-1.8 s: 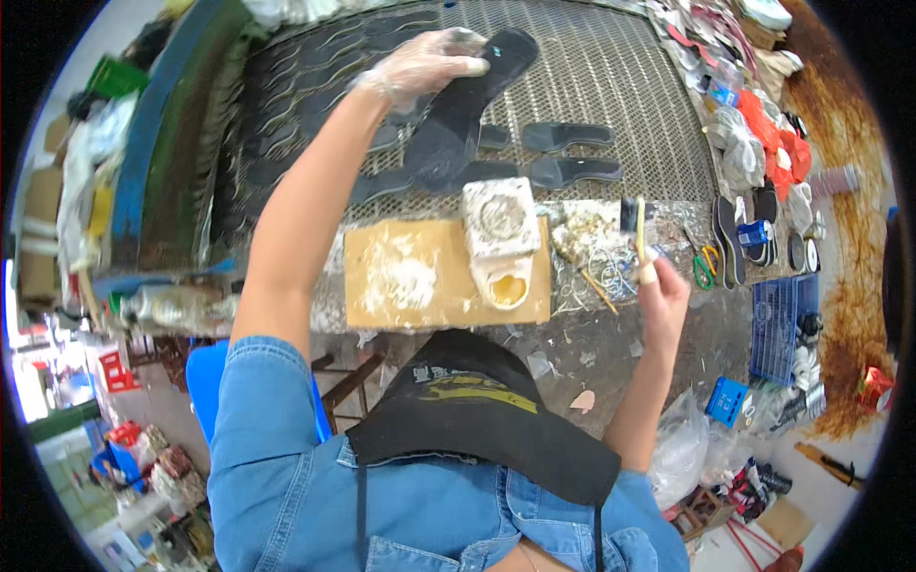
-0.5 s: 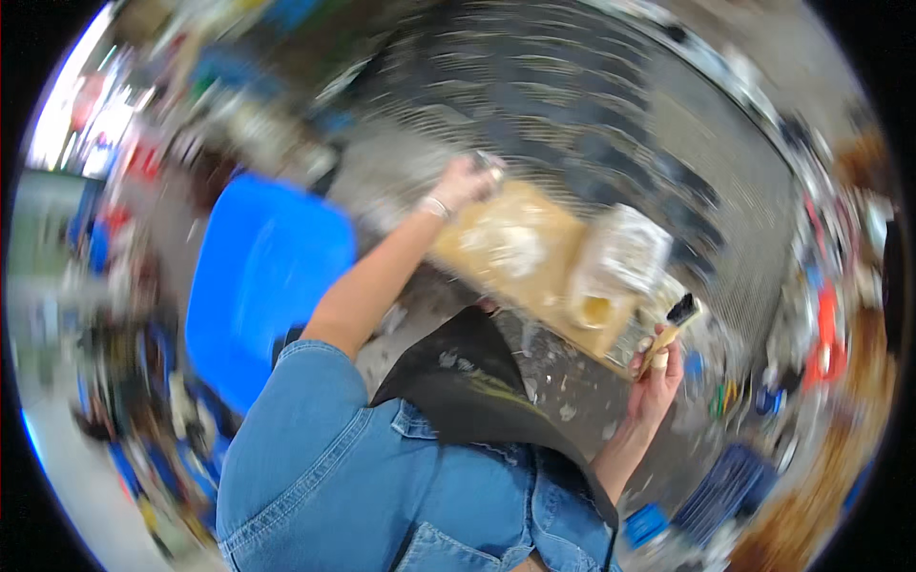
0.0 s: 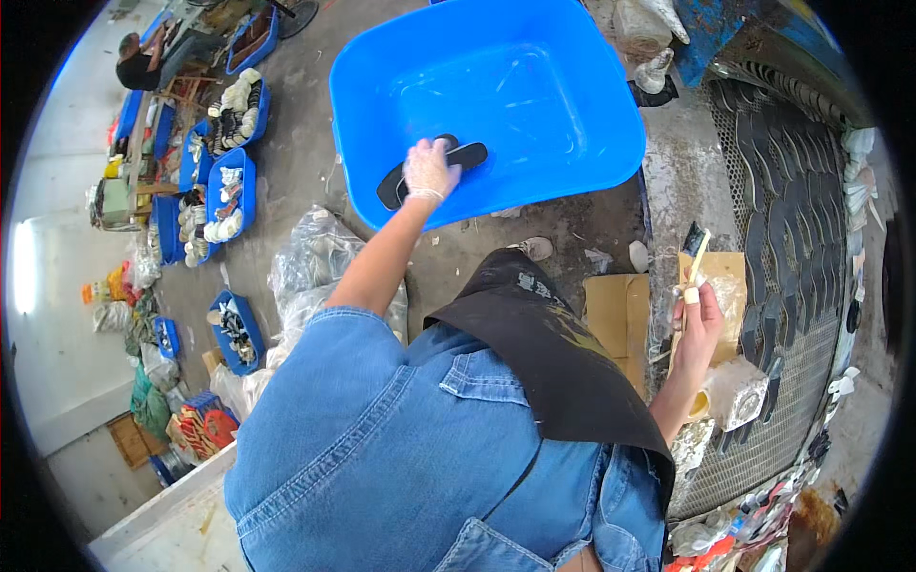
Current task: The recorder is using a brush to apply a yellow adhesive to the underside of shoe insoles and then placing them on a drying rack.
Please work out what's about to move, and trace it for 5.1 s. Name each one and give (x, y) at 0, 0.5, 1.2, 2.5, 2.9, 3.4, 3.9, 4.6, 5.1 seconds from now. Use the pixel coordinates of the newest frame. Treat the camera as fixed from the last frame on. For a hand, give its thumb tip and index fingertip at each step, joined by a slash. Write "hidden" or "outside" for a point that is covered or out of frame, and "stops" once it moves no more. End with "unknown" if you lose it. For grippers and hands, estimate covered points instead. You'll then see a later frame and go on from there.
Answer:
wooden-handled glue brush: (696, 265) (684, 244) (678, 423) (788, 384) (771, 385) (716, 391) (680, 415) (736, 386) (765, 371)
black insole with green and cream reverse: (455, 157) (498, 152) (696, 212) (746, 317) (761, 305) (749, 309) (735, 273) (761, 316) (760, 302)
left hand: (452, 170)/(443, 152) (497, 143)/(495, 154) (715, 194)/(712, 192) (753, 318)/(769, 309) (778, 297)/(787, 288) (791, 279)/(787, 290) (772, 256)/(767, 270) (800, 305)/(795, 307) (806, 276)/(799, 295)
right hand: (689, 292)/(688, 273) (676, 265)/(676, 254) (663, 432)/(670, 435) (764, 400)/(779, 400) (758, 407)/(778, 404) (705, 412)/(721, 404) (664, 430)/(673, 434) (726, 410)/(743, 403) (737, 394)/(755, 388)

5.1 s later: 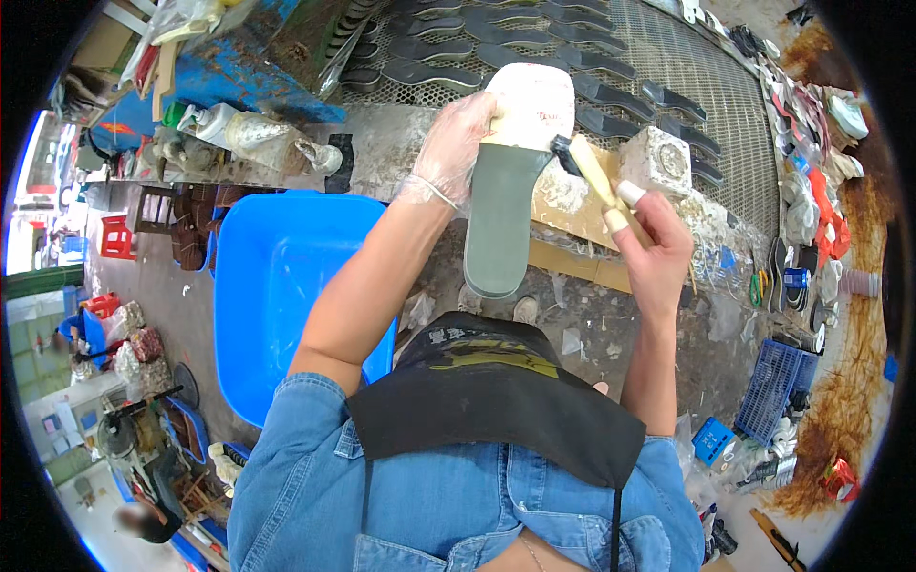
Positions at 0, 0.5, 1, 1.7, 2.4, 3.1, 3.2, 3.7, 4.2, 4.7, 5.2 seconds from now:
wooden-handled glue brush: (597, 179) (575, 223) (557, 192) (555, 194) (658, 248) (604, 171) (596, 166) (623, 179) (598, 184) (700, 128) (669, 153)
black insole with green and cream reverse: (512, 172) (492, 160) (489, 169) (481, 178) (471, 149) (520, 151) (522, 152) (520, 117) (541, 99) (564, 182) (575, 174)
left hand: (495, 99)/(522, 105) (481, 87)/(512, 90) (482, 96)/(510, 106) (494, 111)/(512, 121) (435, 101)/(454, 85) (503, 87)/(524, 86) (504, 85)/(525, 86) (477, 81)/(495, 69) (479, 97)/(487, 83) (559, 173)/(559, 127) (546, 218)/(550, 220)
right hand: (608, 227)/(612, 198) (601, 242)/(598, 217) (586, 229)/(590, 191) (587, 223)/(594, 195) (660, 269)/(670, 260) (619, 207)/(624, 180) (614, 200)/(616, 173) (625, 218)/(634, 190) (609, 216)/(624, 194) (659, 171)/(679, 132) (636, 183)/(637, 156)

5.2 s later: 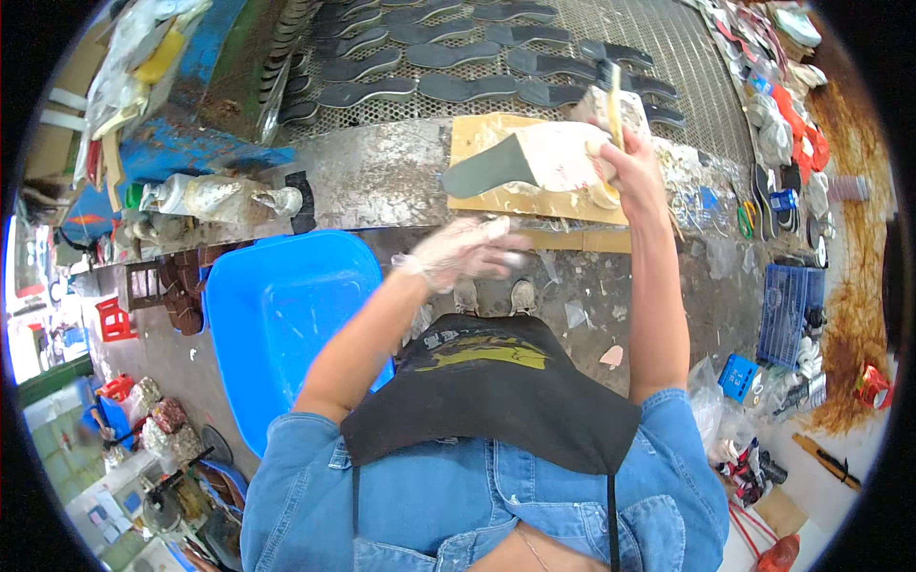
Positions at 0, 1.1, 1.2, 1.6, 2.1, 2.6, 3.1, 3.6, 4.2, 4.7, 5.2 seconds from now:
wooden-handled glue brush: (615, 112) (565, 126) (551, 164) (630, 212) (595, 187) (547, 203) (555, 178) (541, 209) (529, 203) (540, 142) (528, 157)
black insole with green and cream reverse: (524, 157) (469, 195) (470, 194) (438, 190) (478, 194) (479, 184) (461, 171) (448, 135) (446, 120) (444, 156) (446, 165)
left hand: (500, 213)/(509, 211) (441, 183)/(486, 159) (446, 179)/(489, 157) (424, 162)/(445, 160) (457, 166)/(483, 156) (461, 153)/(492, 140) (470, 141)/(472, 130) (448, 96)/(459, 105) (432, 82)/(457, 89) (426, 139)/(450, 108) (425, 145)/(456, 116)
right hand: (588, 152)/(584, 122) (582, 179)/(586, 145) (576, 200)/(578, 166) (640, 230)/(649, 218) (604, 219)/(606, 194) (573, 237)/(575, 201) (593, 202)/(603, 178) (568, 238)/(570, 210) (561, 241)/(558, 211) (567, 186)/(571, 154) (560, 195)/(564, 161)

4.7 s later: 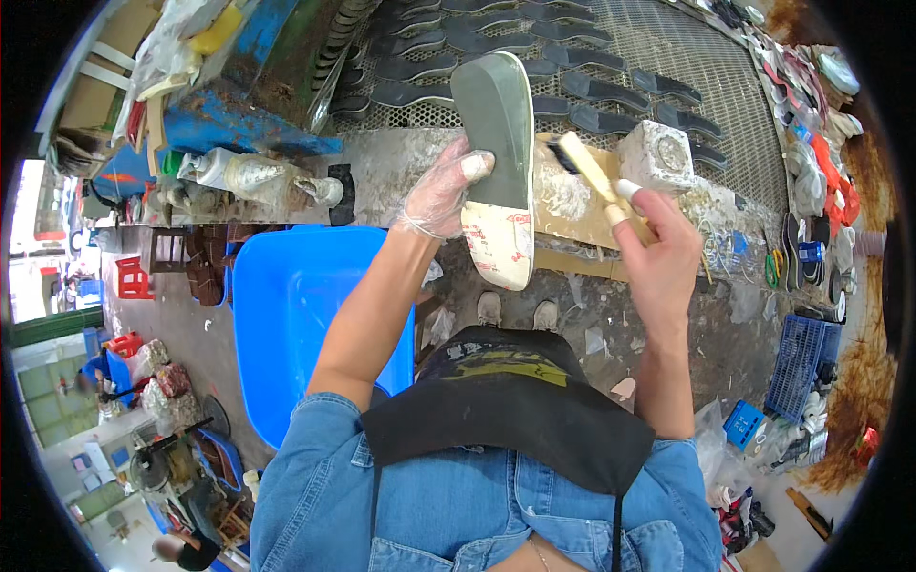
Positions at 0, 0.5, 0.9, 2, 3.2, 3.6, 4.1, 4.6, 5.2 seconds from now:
wooden-handled glue brush: (594, 174) (582, 188) (577, 205) (590, 136) (589, 179) (630, 182) (639, 178) (678, 232) (643, 247)
black insole with green and cream reverse: (499, 174) (500, 184) (498, 175) (555, 236) (538, 234) (525, 233) (534, 244) (517, 220) (553, 204)
left hand: (485, 157)/(509, 127) (484, 163)/(514, 136) (494, 132)/(519, 138) (529, 249)/(552, 243) (545, 211)/(554, 206) (534, 213)/(544, 210) (540, 229)/(546, 224) (520, 205)/(524, 196) (547, 180)/(547, 169)
right hand: (614, 221)/(623, 190) (608, 229)/(616, 196) (603, 244)/(604, 209) (589, 194)/(584, 179) (610, 216)/(613, 190) (629, 220)/(636, 195) (632, 211)/(639, 191) (680, 253)/(687, 236) (652, 274)/(653, 254)

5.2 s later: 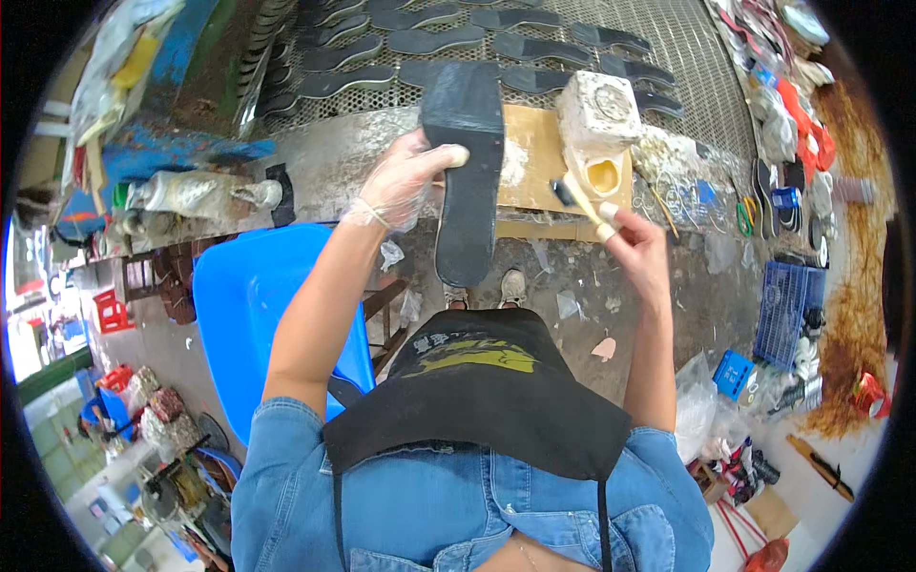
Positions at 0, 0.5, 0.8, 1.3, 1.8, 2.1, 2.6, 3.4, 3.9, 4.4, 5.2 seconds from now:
wooden-handled glue brush: (585, 204) (539, 181) (525, 205) (534, 120) (532, 97) (578, 85) (555, 101) (602, 204) (696, 138) (663, 37) (700, 166)
black insole with green and cream reverse: (468, 172) (457, 154) (434, 109) (412, 115) (489, 168) (451, 178) (461, 176) (479, 139) (564, 67) (539, 36) (585, 18)
left hand: (455, 147)/(459, 135) (440, 132)/(443, 126) (405, 88)/(404, 89) (389, 113)/(382, 97) (456, 217)/(444, 158) (467, 165)/(459, 125) (455, 132)/(452, 107) (470, 65)/(477, 60) (579, 109)/(596, 42) outside (619, 9)/(612, 2)
right hand: (600, 233)/(599, 211) (569, 211)/(569, 179) (552, 238)/(549, 202) (525, 150)/(537, 131) (523, 155)/(536, 99) (559, 126)/(578, 97) (574, 148)/(582, 122) (640, 227)/(624, 190) (715, 188)/(728, 160) (685, 67)/(686, 49) (697, 175)/(703, 170)

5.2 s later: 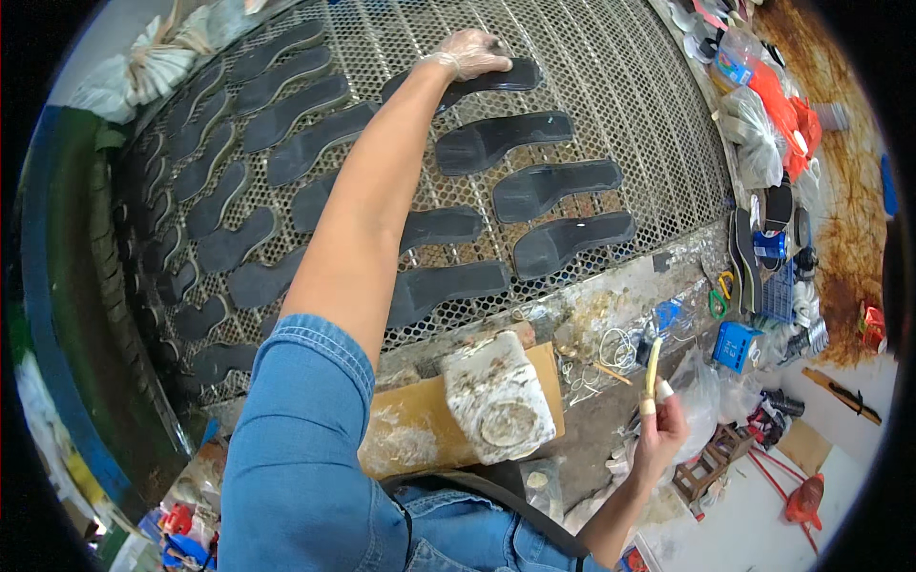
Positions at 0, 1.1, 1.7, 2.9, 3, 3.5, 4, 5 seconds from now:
wooden-handled glue brush: (651, 376) (416, 545) (350, 533) outside outside outside outside (502, 484)
black insole with green and cream reverse: (461, 82) hidden hidden outside stops
left hand: (508, 65)/(494, 47) (356, 527)/(352, 522) (341, 527)/(330, 536) outside outside outside outside (338, 570)/(339, 546)
right hand: (643, 400)/(654, 381) (456, 555)/(442, 539) (374, 545)/(365, 534) outside outside outside outside (527, 496)/(529, 477)

